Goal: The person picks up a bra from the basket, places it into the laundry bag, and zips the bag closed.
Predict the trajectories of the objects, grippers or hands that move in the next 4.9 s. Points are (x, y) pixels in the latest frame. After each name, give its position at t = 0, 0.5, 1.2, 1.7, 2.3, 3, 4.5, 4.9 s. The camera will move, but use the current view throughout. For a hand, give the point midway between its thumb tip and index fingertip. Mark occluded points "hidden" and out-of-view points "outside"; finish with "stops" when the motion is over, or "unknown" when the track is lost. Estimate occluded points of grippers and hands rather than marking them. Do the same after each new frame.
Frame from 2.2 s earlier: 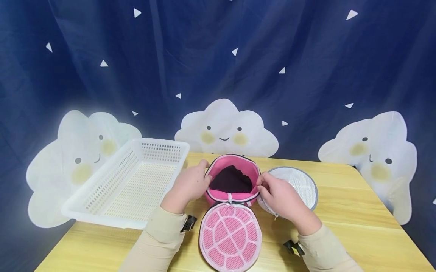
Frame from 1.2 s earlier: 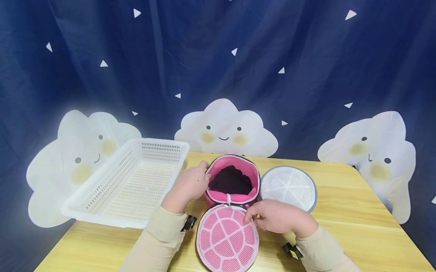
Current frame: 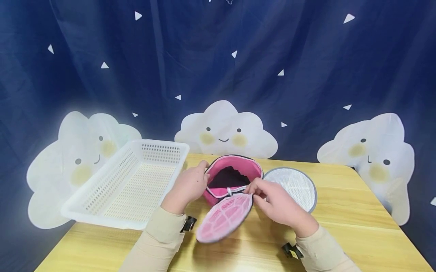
pink mesh laundry bag: (231, 193) (231, 185) (235, 179) (235, 181) (233, 181) (234, 183) (239, 186) (239, 186)
left hand: (208, 170) (211, 170) (210, 163) (210, 164) (213, 166) (214, 170) (236, 188) (233, 184)
right hand: (251, 197) (253, 190) (261, 173) (260, 173) (244, 189) (243, 177) (238, 186) (236, 184)

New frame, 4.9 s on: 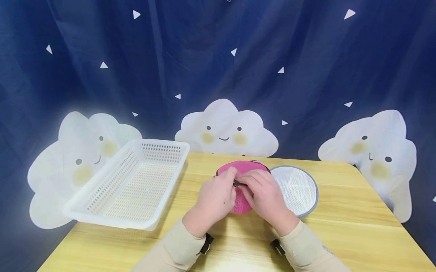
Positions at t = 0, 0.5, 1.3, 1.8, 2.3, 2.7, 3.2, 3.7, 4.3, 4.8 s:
left hand: (234, 183) (224, 180) (221, 182) (229, 187) (230, 187) (231, 188) (234, 190) (233, 190) (226, 187) (224, 187)
right hand: (237, 183) (242, 181) (250, 178) (250, 179) (245, 183) (240, 188) (239, 189) (239, 189) (242, 186) (246, 183)

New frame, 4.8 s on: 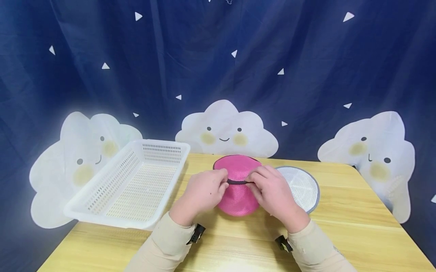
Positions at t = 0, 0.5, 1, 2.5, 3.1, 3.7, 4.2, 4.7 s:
left hand: (224, 187) (229, 189) (232, 191) (230, 192) (224, 188) (226, 190) (232, 193) (232, 192)
right hand: (246, 183) (247, 184) (241, 188) (240, 193) (242, 191) (244, 187) (240, 190) (240, 191)

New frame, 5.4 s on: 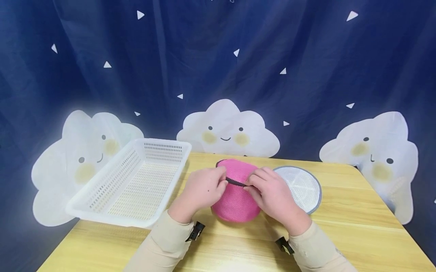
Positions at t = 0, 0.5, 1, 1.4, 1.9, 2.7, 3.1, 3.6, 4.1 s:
left hand: (223, 184) (220, 182) (218, 182) (217, 182) (221, 184) (231, 191) (235, 192) (233, 190) (229, 189)

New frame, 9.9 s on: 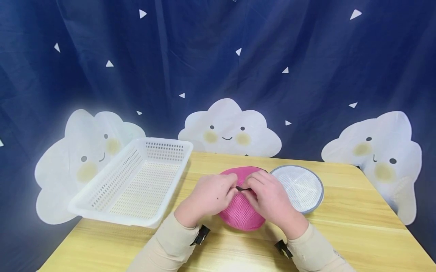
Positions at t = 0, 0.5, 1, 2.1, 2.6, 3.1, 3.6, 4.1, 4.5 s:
left hand: (233, 191) (228, 189) (223, 189) (230, 191) (232, 191) (233, 192) (229, 192) (225, 190) (224, 190)

